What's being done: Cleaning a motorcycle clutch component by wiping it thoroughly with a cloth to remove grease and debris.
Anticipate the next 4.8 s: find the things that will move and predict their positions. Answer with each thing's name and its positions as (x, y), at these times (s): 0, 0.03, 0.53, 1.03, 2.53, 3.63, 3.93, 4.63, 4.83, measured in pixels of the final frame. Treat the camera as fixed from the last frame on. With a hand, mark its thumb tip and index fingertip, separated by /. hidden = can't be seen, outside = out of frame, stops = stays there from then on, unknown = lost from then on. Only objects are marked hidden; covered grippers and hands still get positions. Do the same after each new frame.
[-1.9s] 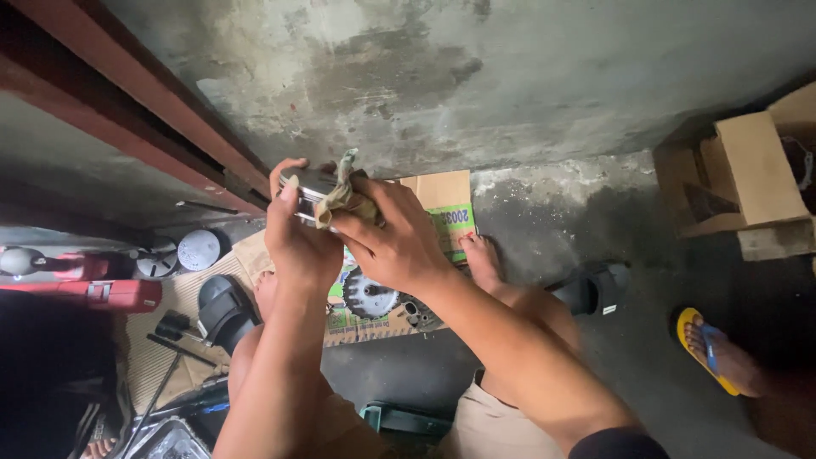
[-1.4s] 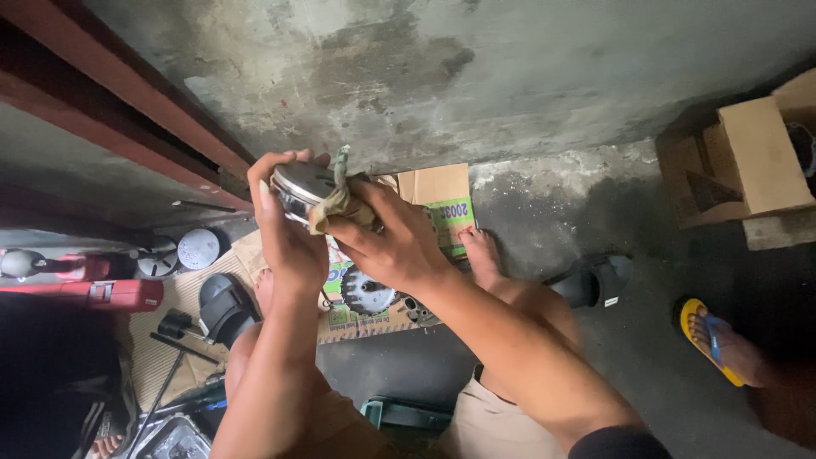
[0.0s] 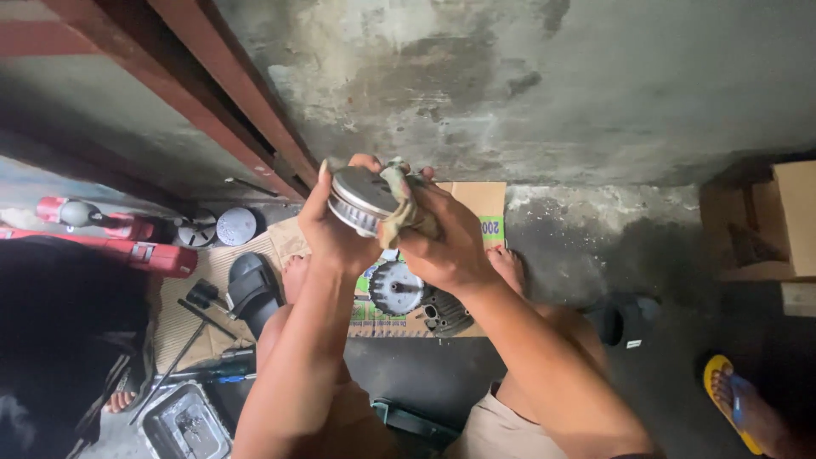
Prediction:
round metal clutch hub assembly: (365, 200) (365, 200) (371, 194) (366, 191) (365, 205) (399, 189) (370, 190) (350, 189) (346, 186)
dirty beige-green rag: (404, 209) (405, 209) (410, 192) (414, 186) (419, 201) (464, 176) (418, 166) (407, 165) (395, 175)
left hand: (324, 164)/(383, 161) (325, 167)/(378, 168) (332, 170)/(357, 172) (321, 171)/(350, 172) (334, 203)/(341, 187) (339, 180)/(408, 167) (329, 176)/(378, 160) (298, 183)/(344, 161) (307, 182)/(345, 160)
right hand: (391, 216)/(386, 230) (388, 213)/(385, 229) (389, 213)/(390, 211) (391, 211)/(393, 209) (437, 185)/(410, 217) (423, 218)/(432, 218) (400, 210)/(418, 217) (378, 232)/(397, 221) (381, 232)/(396, 217)

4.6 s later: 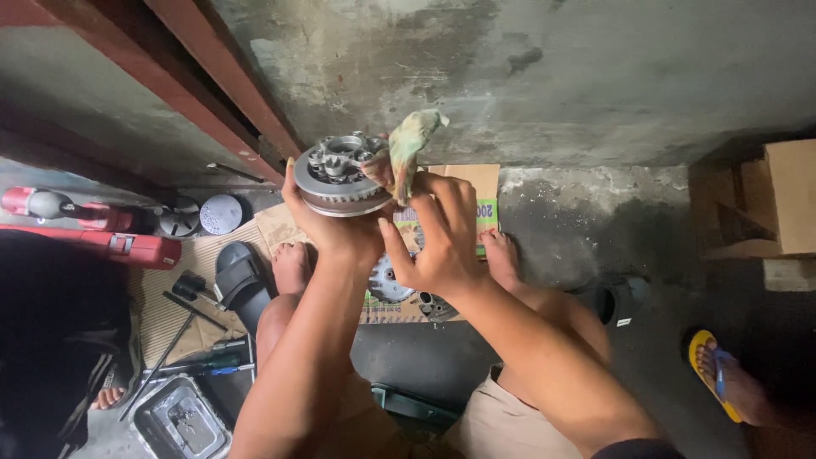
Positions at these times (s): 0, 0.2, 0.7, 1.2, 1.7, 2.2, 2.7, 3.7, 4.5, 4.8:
round metal clutch hub assembly: (344, 175) (339, 172) (339, 170) (350, 171) (349, 170) (344, 168) (344, 160) (342, 176) (365, 173) (347, 164)
dirty beige-green rag: (407, 149) (395, 161) (444, 129) (411, 139) (411, 147) (405, 165) (390, 169) (404, 161) (437, 125) (410, 154)
left hand: (288, 170)/(336, 145) (299, 169)/(337, 144) (292, 158)/(319, 128) (304, 161)/(333, 140) (307, 171)/(334, 141) (296, 158)/(315, 141) (311, 159)/(335, 140) (293, 165)/(330, 134) (309, 163)/(343, 151) (311, 159)/(343, 146)
right hand: (378, 221)/(398, 209) (381, 221)/(397, 206) (455, 152)/(460, 152) (419, 175)/(431, 183) (392, 202)/(397, 178) (387, 225)/(378, 190) (393, 226)/(375, 193) (398, 217)/(399, 193) (450, 182)/(426, 155) (410, 204)/(404, 184)

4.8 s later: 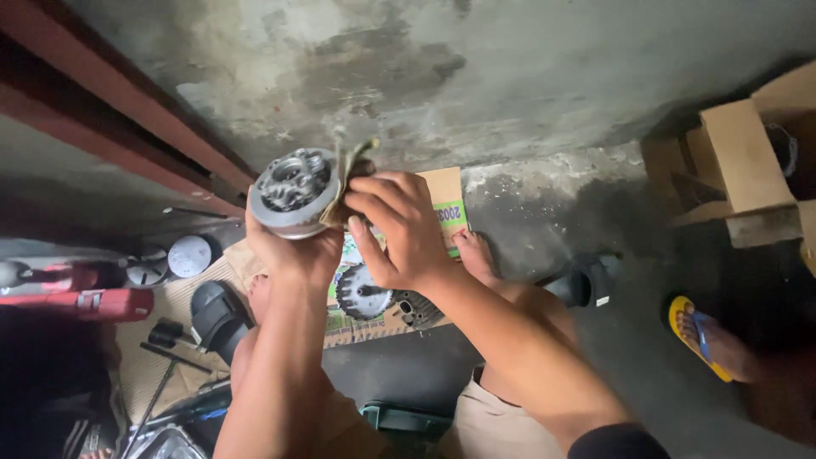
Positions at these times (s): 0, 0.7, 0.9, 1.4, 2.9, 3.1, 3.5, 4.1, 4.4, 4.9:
round metal clutch hub assembly: (294, 191) (307, 193) (318, 195) (292, 195) (283, 189) (277, 189) (314, 176) (366, 227) (396, 256) (395, 251)
dirty beige-green rag: (344, 176) (351, 166) (369, 148) (318, 216) (327, 208) (301, 235) (284, 216) (327, 189) (358, 241) (354, 235)
left hand: (255, 192)/(289, 174) (259, 185)/(296, 171) (269, 179)/(306, 171) (241, 197)/(270, 173) (222, 197)/(258, 165) (216, 195)/(237, 166) (257, 188)/(295, 148) (304, 185)/(371, 183) (334, 194)/(386, 188) (345, 186)/(396, 184)
right hand: (351, 224)/(344, 205) (368, 211)/(350, 190) (388, 192)/(367, 173) (325, 255)/(308, 225) (340, 257)/(315, 233) (331, 258)/(298, 232) (304, 270)/(289, 215) (332, 224)/(338, 200) (366, 198)/(372, 214) (386, 177)/(400, 211)

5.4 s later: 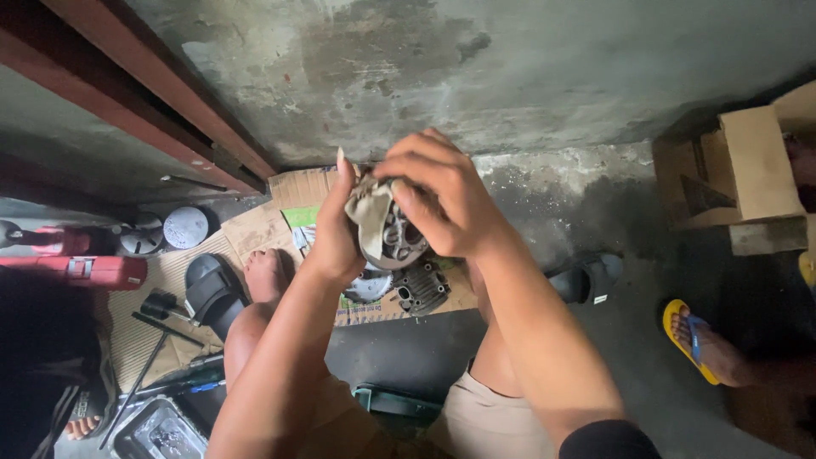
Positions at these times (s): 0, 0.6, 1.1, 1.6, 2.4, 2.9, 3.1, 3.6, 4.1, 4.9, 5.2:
round metal clutch hub assembly: (396, 233) (381, 203) (357, 199) (344, 184) (297, 162) (297, 157) (308, 151) (335, 152) (358, 160) (403, 236) (404, 227)
dirty beige-green rag: (370, 210) (370, 143) (383, 135) (371, 124) (307, 202) (294, 204) (324, 201) (316, 192) (340, 194) (380, 209) (388, 188)
left hand: (341, 157)/(409, 169) (329, 166)/(363, 145) (302, 157)/(362, 146) (282, 162)/(333, 143) (245, 176)/(288, 138) (251, 167)/(261, 129) (273, 162)/(268, 130) (302, 165)/(327, 135) (328, 160)/(357, 131) (373, 187)/(404, 167) (371, 181)/(415, 167)
right hand: (397, 182)/(368, 176) (424, 139)/(406, 162) (410, 151)/(390, 139) (400, 146)/(382, 148) (314, 231)/(299, 214) (308, 263)/(286, 203) (313, 246)/(295, 180) (337, 214)/(308, 193) (338, 187)/(344, 190) (397, 171)/(370, 177) (410, 153)/(401, 175)

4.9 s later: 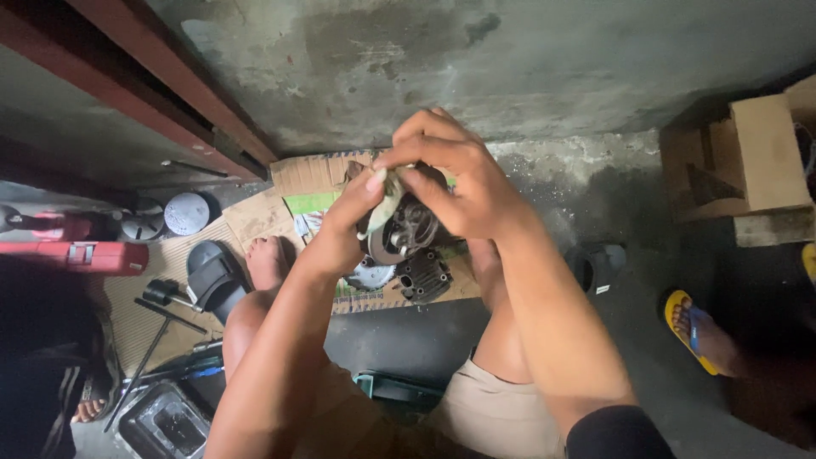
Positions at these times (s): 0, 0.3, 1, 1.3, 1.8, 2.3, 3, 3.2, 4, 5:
round metal clutch hub assembly: (408, 226) (409, 217) (385, 204) (384, 189) (358, 173) (334, 162) (312, 160) stops
dirty beige-green rag: (386, 198) (394, 176) (388, 129) (389, 119) (383, 114) (374, 116) (371, 132) (366, 132) (362, 141) (338, 184)
left hand: (378, 175)/(410, 156) (376, 170)/(421, 156) (341, 157)/(385, 144) (333, 147)/(382, 132) (298, 141)/(342, 121) (266, 148)/(302, 126) (250, 161)/(288, 131) (256, 165)/(291, 140) (259, 160)/(297, 137) (261, 157)/(285, 125)
right hand: (404, 159)/(376, 165) (417, 140)/(408, 163) (416, 134)/(414, 162) (416, 124)/(419, 158) (397, 121)/(396, 159) (399, 131)/(388, 160) (368, 153)/(364, 173) (363, 155)/(361, 174) (357, 159)/(369, 146) (330, 193)/(333, 205)

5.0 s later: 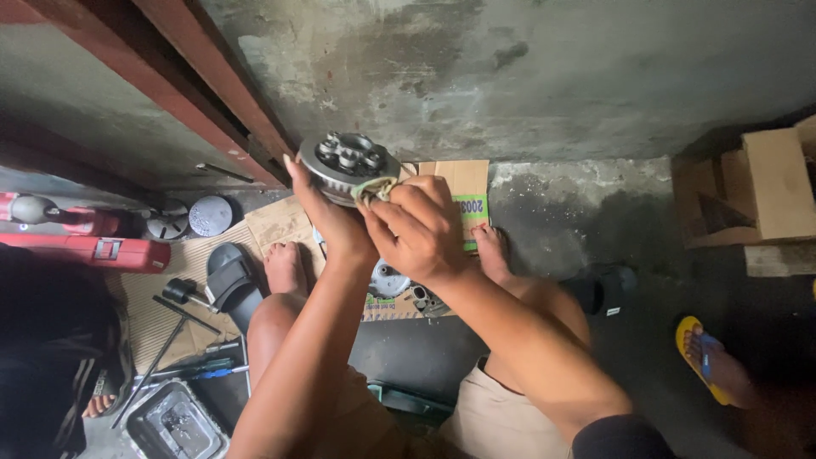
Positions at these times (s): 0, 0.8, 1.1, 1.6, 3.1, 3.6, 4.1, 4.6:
round metal clutch hub assembly: (348, 164) (387, 164) (421, 191) (396, 192) (337, 167) (339, 163) (341, 168) (366, 159)
dirty beige-green rag: (376, 190) (391, 164) (424, 145) (424, 138) (386, 174) (365, 199) (344, 200) (374, 187)
left hand: (302, 162)/(325, 134) (354, 158)/(383, 127) (451, 210)/(427, 130) (334, 163)/(388, 124) (291, 169)/(326, 143) (295, 168)/(322, 135) (300, 153)/(326, 132) (352, 152)/(335, 131)
right hand: (368, 198)/(370, 210) (383, 184)/(382, 169) (417, 150)/(425, 169) (438, 131)/(435, 155) (387, 193)/(386, 196) (365, 204)/(364, 205) (348, 207)/(339, 205) (382, 180)/(379, 185)

